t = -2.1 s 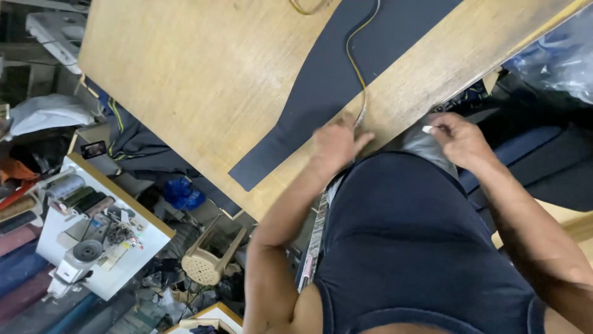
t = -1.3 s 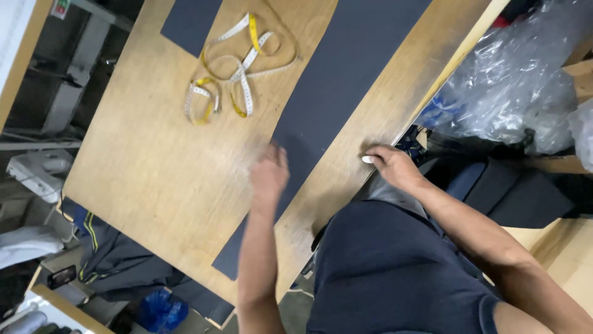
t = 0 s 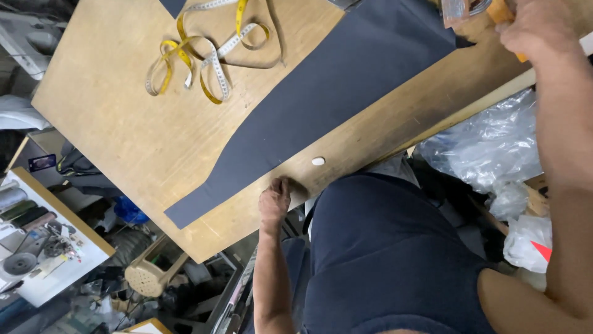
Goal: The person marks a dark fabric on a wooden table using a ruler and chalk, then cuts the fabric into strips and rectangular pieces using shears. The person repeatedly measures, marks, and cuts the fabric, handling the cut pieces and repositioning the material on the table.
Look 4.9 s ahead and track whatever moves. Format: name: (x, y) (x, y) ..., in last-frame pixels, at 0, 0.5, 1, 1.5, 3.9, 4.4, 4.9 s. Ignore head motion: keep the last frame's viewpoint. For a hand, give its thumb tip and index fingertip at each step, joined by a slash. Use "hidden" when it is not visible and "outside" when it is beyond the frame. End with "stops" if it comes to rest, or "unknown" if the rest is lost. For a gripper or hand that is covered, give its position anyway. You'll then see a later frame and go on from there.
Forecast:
white tailor's chalk: (318, 161) (315, 170) (265, 204) (222, 233) hidden (194, 228) (209, 236)
orange wooden ruler: (505, 20) (481, 76) (351, 148) (245, 174) (254, 165) (234, 177) (226, 191)
left hand: (286, 180)/(282, 187) (313, 187)/(313, 173) (319, 172)/(324, 167) (219, 237)/(219, 233) (235, 171)/(242, 167) (183, 234)/(184, 230) (207, 238)/(205, 237)
right hand: (498, 22)/(507, 13) (493, 62)/(481, 59) (370, 147)/(365, 136) (248, 187)/(251, 188) (241, 175)/(271, 157) unknown

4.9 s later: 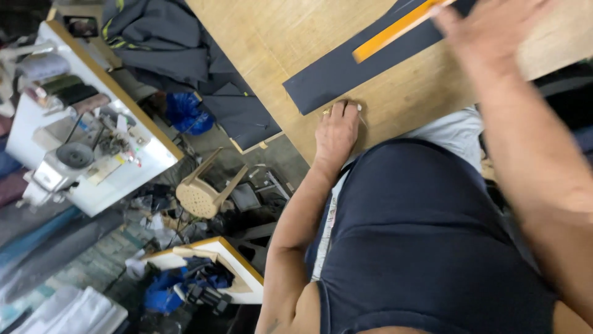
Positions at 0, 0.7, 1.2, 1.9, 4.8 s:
white tailor's chalk: (359, 108) (297, 116) (298, 112) (296, 114) (284, 86)
orange wooden ruler: (408, 22) (313, 69) (323, 61) (323, 67) (320, 74)
left hand: (357, 109)/(352, 109) (282, 116)/(282, 117) (283, 115)/(283, 113) (281, 112)/(282, 115) (278, 92)/(278, 89)
right hand: (434, 9)/outside (318, 59)/(387, 26) (324, 59)/(393, 25) (332, 66)/(391, 35) unknown

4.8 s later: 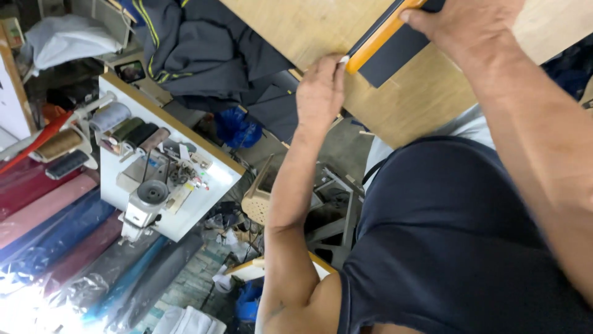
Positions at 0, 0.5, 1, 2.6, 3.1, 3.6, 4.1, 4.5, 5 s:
white tailor's chalk: (344, 59) (352, 57) hidden (331, 50) stops
left hand: (342, 66)/(341, 62) (344, 63)/(344, 62) (331, 78)/(339, 65) outside/(532, 12) outside outside outside outside outside

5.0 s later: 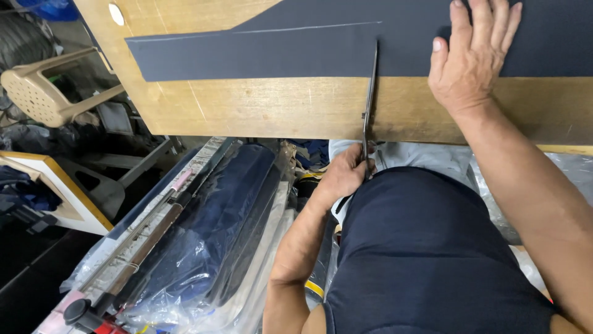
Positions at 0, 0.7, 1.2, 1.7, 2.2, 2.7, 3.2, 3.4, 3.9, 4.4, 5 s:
metal tailor's shears: (368, 115) (366, 102) (272, 138) (160, 126) (144, 117) (82, 60) (81, 46) stops
left hand: (368, 163)/(372, 161) (366, 150)/(374, 147) (264, 185)/(266, 167) (159, 162)/(154, 160) (140, 159)/(139, 158) (38, 84)/(34, 73) (29, 60)/(43, 56) (32, 65)/(54, 63) (37, 66)/(50, 58) (26, 64)/(45, 67) (34, 65)/(50, 67)
right hand: (439, 38)/(454, 2) (437, 41)/(453, 7) (431, 38)/(446, 3) (312, 87)/(318, 64) (203, 94)/(190, 73) (136, 73)/(161, 61) (120, 70)/(159, 63) (118, 71)/(160, 64) (111, 68)/(158, 63) stops

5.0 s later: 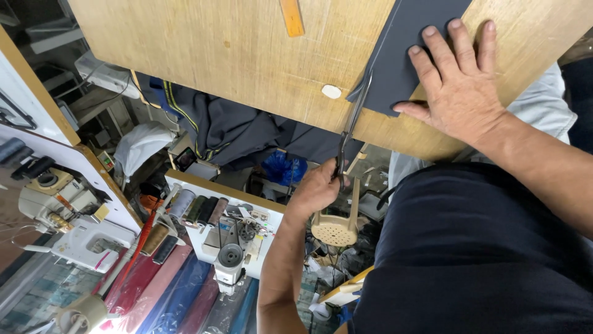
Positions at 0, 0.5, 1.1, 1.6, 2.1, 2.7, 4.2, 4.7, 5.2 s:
metal tailor's shears: (347, 133) (350, 125) (358, 109) (365, 95) (370, 80) (381, 59) outside outside outside
left hand: (342, 177)/(349, 170) (344, 171)/(353, 157) (351, 156)/(355, 148) (363, 143)/(361, 136) (366, 133)/(369, 123) (377, 118)/(378, 117) (396, 67)/(402, 55) (417, 29)/(424, 22) outside
right hand: (389, 110)/(414, 45) (390, 113)/(415, 49) (394, 113)/(414, 51) (396, 105)/(413, 48) (401, 101)/(412, 50) (410, 98)/(414, 52) outside outside outside

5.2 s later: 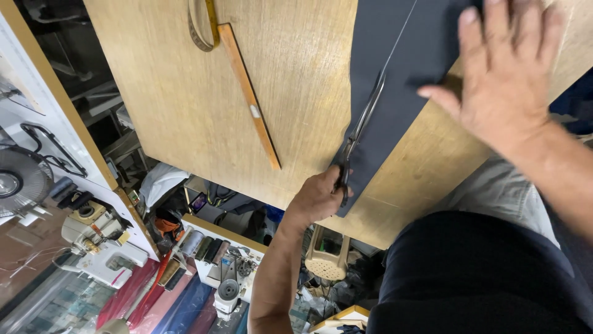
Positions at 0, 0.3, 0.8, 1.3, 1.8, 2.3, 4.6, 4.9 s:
metal tailor's shears: (352, 141) (355, 135) (362, 117) (373, 95) (387, 66) (398, 52) (308, 133) (308, 133)
dark fabric strip: hidden hidden hidden hidden hidden (400, 99) outside (521, 60)
left hand: (344, 187)/(352, 175) (341, 183)/(352, 175) (349, 173)/(358, 162) (354, 158)/(365, 147) (361, 142)/(373, 131) (366, 132)/(377, 125) unknown
right hand: (411, 95)/(473, 13) (424, 67)/outside (427, 69)/outside (423, 69)/outside (417, 74)/outside (418, 70)/outside outside outside

